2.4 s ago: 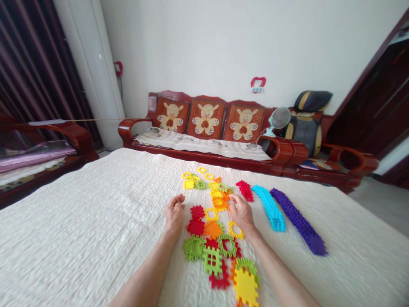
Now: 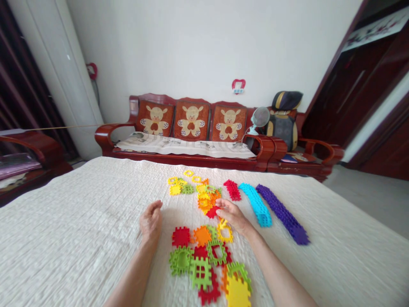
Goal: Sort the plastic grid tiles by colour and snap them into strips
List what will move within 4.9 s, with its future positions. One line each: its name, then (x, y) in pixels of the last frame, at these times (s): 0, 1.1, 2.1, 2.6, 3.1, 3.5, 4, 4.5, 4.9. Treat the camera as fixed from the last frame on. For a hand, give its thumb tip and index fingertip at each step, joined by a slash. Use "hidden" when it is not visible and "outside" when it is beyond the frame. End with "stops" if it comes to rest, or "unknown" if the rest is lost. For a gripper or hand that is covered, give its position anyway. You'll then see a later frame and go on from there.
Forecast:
solid red square tile: (213, 212) (208, 224) (236, 197) stops
left hand: (158, 210)/(160, 204) (159, 209)/(162, 204) (160, 209)/(163, 204) (161, 208)/(164, 204) (160, 207)/(164, 203) (161, 207)/(165, 202) (162, 207)/(168, 201) (163, 207)/(169, 202) (171, 221)/(174, 213)
right hand: (218, 211)/(217, 202) (209, 229)/(212, 228) (234, 200)/(236, 195) (234, 201)/(236, 197) (233, 202)/(236, 198) (232, 201)/(236, 196) (233, 202)/(233, 197) (229, 205)/(226, 206) (229, 232)/(227, 225)

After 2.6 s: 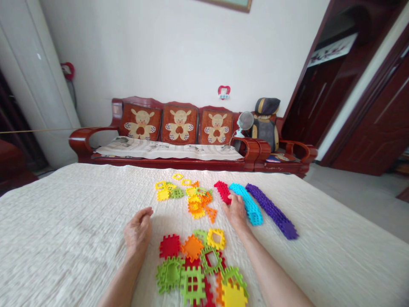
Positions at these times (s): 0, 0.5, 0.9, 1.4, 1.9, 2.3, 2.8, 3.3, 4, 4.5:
solid red square tile: (169, 246) (169, 246) (169, 246) (169, 246) (169, 246) (169, 246) (169, 248) (176, 236) (170, 214) (173, 214)
solid red square tile: (192, 263) (192, 263) (192, 263) hidden hidden hidden hidden hidden (175, 225) (179, 226)
red frame tile: (206, 298) (206, 298) (206, 298) (206, 298) (206, 298) (206, 298) (206, 298) (198, 281) hidden hidden
solid yellow square tile: (234, 298) (234, 298) (234, 298) (234, 298) (234, 298) (234, 298) (233, 296) (217, 273) (205, 233) (204, 231)
orange frame tile: hidden outside outside outside outside outside outside (221, 292) (204, 248) (204, 246)
green four-pane window tile: (192, 285) (192, 285) (192, 285) (192, 285) (192, 285) (192, 285) (193, 291) (193, 284) (180, 260) (180, 260)
solid green square tile: (167, 276) (167, 276) (167, 276) (167, 276) (167, 276) (167, 276) (170, 278) (175, 272) (166, 270) (166, 270)
green arch frame tile: (173, 273) (173, 273) (173, 273) (173, 273) (173, 273) (173, 273) (175, 275) (177, 268) (162, 234) (163, 235)
green square frame tile: (212, 259) (212, 259) (212, 259) (212, 259) (212, 259) (212, 259) (212, 259) (207, 243) (197, 224) (198, 222)
solid orange square tile: (192, 247) (192, 247) (192, 247) (192, 247) (192, 247) (192, 247) (192, 247) (194, 230) (186, 212) (187, 213)
yellow square frame tile: (216, 239) (216, 239) (216, 239) (216, 239) (216, 239) (216, 239) (216, 239) (217, 229) (205, 215) (206, 216)
green frame tile: (233, 280) (233, 280) (233, 280) (233, 280) (233, 280) (233, 280) (233, 278) (215, 260) hidden hidden
left hand: (147, 217)/(151, 211) (147, 216)/(151, 210) (147, 215)/(152, 209) (149, 215)/(156, 208) (150, 215)/(156, 208) (159, 230)/(162, 220) (182, 303)/(174, 243) (186, 288)/(183, 240) (160, 209)/(164, 205) (168, 216)/(170, 208)
right hand: (225, 202)/(228, 198) (225, 204)/(227, 199) (223, 203)/(227, 197) (224, 203)/(225, 198) (221, 207)/(218, 208) (223, 236)/(220, 228) outside/(228, 259) (223, 303)/(213, 251) (206, 241)/(203, 223) (211, 228)/(215, 213)

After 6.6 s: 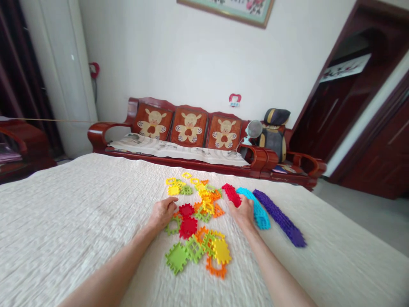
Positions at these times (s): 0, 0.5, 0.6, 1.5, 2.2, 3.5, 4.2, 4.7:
solid red square tile: (186, 211) (186, 211) (186, 211) (186, 211) (188, 210) (235, 221) (236, 206) (238, 208)
left hand: (173, 204)/(178, 201) (173, 204)/(177, 202) (174, 204)/(177, 201) (174, 204)/(177, 202) (182, 213)/(183, 209) (180, 206)/(181, 203) stops
right hand: (231, 199)/(237, 195) (231, 200)/(239, 196) (230, 200)/(239, 196) (231, 201)/(238, 195) (204, 212)/(200, 205) (246, 222)/(239, 213) (232, 207)/(239, 198) (233, 208)/(241, 200)

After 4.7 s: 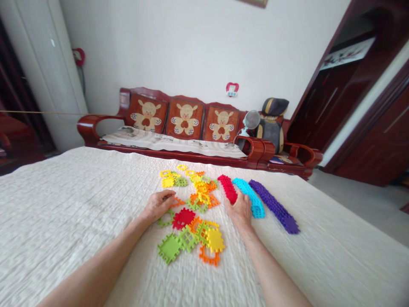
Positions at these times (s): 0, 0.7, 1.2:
left hand: (172, 198)/(175, 195) (162, 194)/(170, 190) (164, 194)/(170, 190)
right hand: (228, 198)/(236, 191) (186, 220)/(186, 208) (189, 212)/(186, 210)

